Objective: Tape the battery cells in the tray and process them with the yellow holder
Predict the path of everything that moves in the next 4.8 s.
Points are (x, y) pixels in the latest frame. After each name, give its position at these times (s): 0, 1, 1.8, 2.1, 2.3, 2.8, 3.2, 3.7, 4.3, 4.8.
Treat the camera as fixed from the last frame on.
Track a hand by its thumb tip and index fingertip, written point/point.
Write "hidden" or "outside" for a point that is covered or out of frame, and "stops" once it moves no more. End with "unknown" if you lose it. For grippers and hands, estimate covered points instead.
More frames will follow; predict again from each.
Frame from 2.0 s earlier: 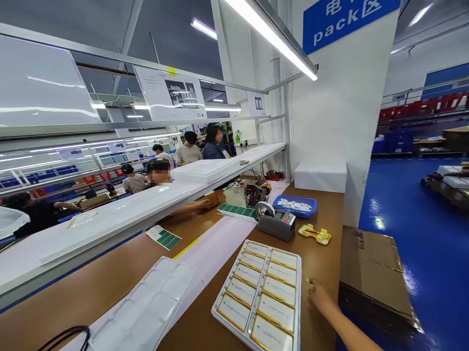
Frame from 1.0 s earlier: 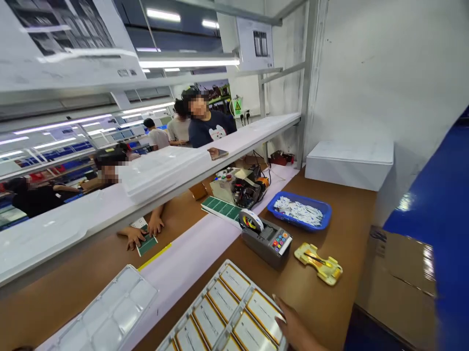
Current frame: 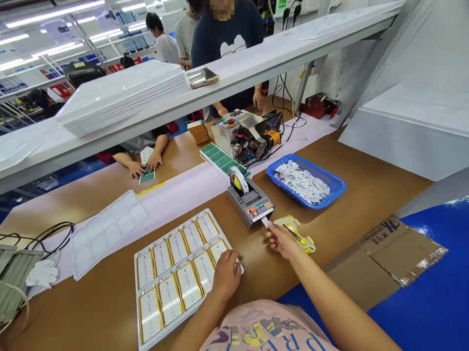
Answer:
strip of double-sided tape: (266, 222) (266, 224) hidden hidden hidden (225, 263) stops
strip of double-sided tape: hidden hidden hidden hidden hidden (267, 227) (207, 273) hidden hidden (208, 277)
left hand: (237, 264)/(241, 257) (214, 281)/(217, 275) (232, 284)/(231, 267) (230, 271)/(228, 255) (229, 272)/(228, 255) (221, 298)/(224, 281) (215, 309)/(214, 290) (222, 287)/(212, 268) (219, 287)/(214, 269) (210, 319)/(212, 299)
right hand: (269, 223)/(269, 226) (266, 230)/(267, 234) (235, 245)/(236, 237) (278, 220)/(271, 207) (279, 219)/(270, 206) (268, 228)/(270, 232) (209, 280)/(207, 268) (271, 231)/(267, 217) (276, 226)/(273, 230) (252, 239)/(255, 241)

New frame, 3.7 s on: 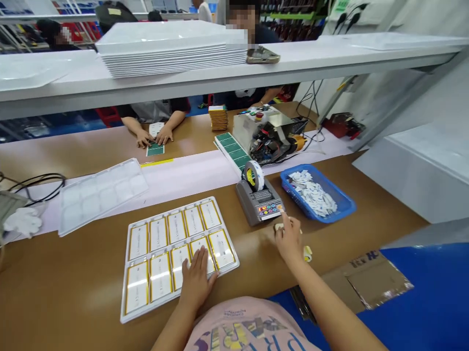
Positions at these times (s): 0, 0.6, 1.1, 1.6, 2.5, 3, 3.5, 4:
strip of double-sided tape: hidden (273, 222) (271, 226) hidden hidden hidden hidden (179, 274)
strip of double-sided tape: hidden hidden hidden hidden hidden hidden (273, 222) (160, 284)
left hand: (217, 272)/(208, 252) (213, 271)/(211, 253) (199, 299)/(204, 281) (195, 302)/(203, 282) (190, 275)/(186, 259) (189, 272)/(187, 256) (188, 273)/(188, 257) (157, 319)/(163, 302)
right hand: (278, 230)/(277, 215) (283, 226)/(276, 230) (258, 233)/(258, 236) unknown

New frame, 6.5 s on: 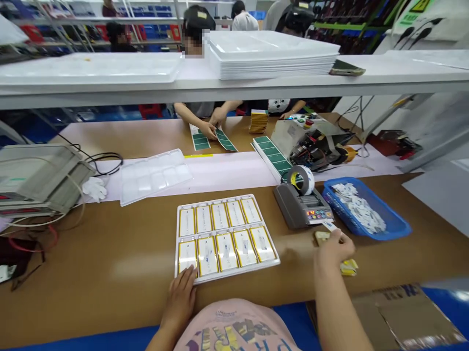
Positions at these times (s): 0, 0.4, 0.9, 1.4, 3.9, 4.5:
yellow battery holder: (339, 255) (339, 255) (339, 255) (326, 242) (138, 241) (199, 264)
black tweezers: (336, 251) (336, 251) (336, 251) (330, 239) hidden (255, 231)
strip of double-sided tape: hidden (176, 272) (177, 261) stops
left hand: (190, 287)/(195, 270) (187, 303)/(189, 284) (191, 281)/(189, 264) (190, 260)/(189, 246) (141, 228)/(150, 231) (204, 258)/(209, 256)

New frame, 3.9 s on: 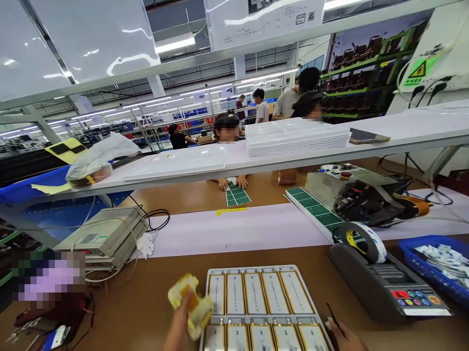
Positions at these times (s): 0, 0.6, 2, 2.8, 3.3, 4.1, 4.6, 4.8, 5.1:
yellow battery holder: (191, 304) outside outside outside outside outside outside outside outside
black tweezers: hidden (331, 311) (333, 319) (337, 328) (305, 322) (273, 334) (251, 336) (246, 341) outside
left hand: (194, 287)/(200, 293) (263, 347)/(268, 344) outside outside outside outside outside outside outside

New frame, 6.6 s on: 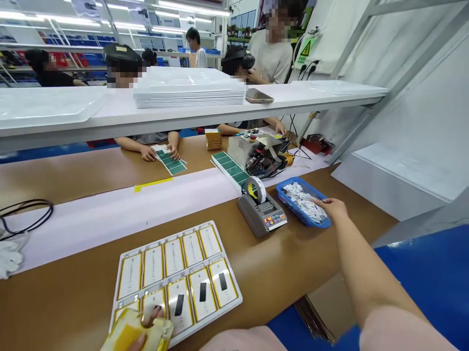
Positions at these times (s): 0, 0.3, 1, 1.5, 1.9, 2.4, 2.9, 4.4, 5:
yellow battery holder: hidden (180, 312) (182, 305) (183, 311) (169, 302) (165, 303) (158, 315) (76, 323) (133, 317)
black tweezers: hidden (294, 205) (231, 271) (196, 276) (217, 241) (200, 258) (173, 286) hidden (199, 247)
yellow-edged silver battery cell: (223, 282) (223, 282) (223, 282) (188, 287) (170, 291) (166, 289) hidden (78, 338) (78, 338)
yellow-edged silver battery cell: (210, 241) (210, 241) (210, 241) (210, 241) (210, 241) (209, 248) (156, 305) (80, 334) (80, 334)
yellow-edged silver battery cell: (202, 292) (202, 292) (202, 292) (202, 292) (202, 292) (202, 292) (202, 292) (193, 283) (133, 306)
strip of double-sided tape: (223, 282) (223, 282) (223, 282) (189, 285) (170, 291) (166, 289) hidden hidden hidden
strip of double-sided tape: (203, 292) (203, 292) (203, 292) (203, 292) (203, 292) (203, 292) (203, 292) (194, 281) (136, 303)

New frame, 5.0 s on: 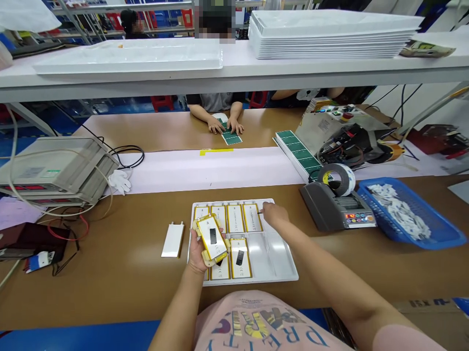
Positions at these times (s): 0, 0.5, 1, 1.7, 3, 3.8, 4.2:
yellow battery holder: (211, 245) (205, 246) (212, 250) (163, 242) (210, 249) (202, 252) (193, 254)
black tweezers: (261, 213) (256, 212) (223, 233) (253, 259) (241, 219) (235, 226) (231, 230)
yellow-edged silver battery cell: (213, 237) (206, 238) (192, 241) (175, 244) (170, 246) stops
yellow-edged silver battery cell: (252, 217) (251, 219) (211, 242) (175, 242) (169, 244) stops
yellow-edged silver battery cell: (240, 258) (240, 258) (240, 258) (240, 258) (210, 240) (202, 244) hidden
yellow-edged silver battery cell: (235, 217) (235, 217) (235, 217) (235, 217) (235, 217) (222, 221) (193, 247)
strip of double-sided tape: (240, 257) (240, 257) (240, 257) (240, 257) (211, 239) (203, 242) hidden
left hand: (193, 230)/(216, 225) (190, 233)/(207, 226) (195, 238)/(216, 227) (174, 243)/(150, 231) (189, 232)/(214, 227) (182, 238)/(206, 229) (176, 247)/(196, 233)
right hand: (263, 210)/(264, 213) (255, 210)/(260, 216) (215, 238)/(222, 236) (260, 257)/(258, 258) (241, 218)/(246, 220) (222, 220)/(221, 219) (230, 228)/(238, 233)

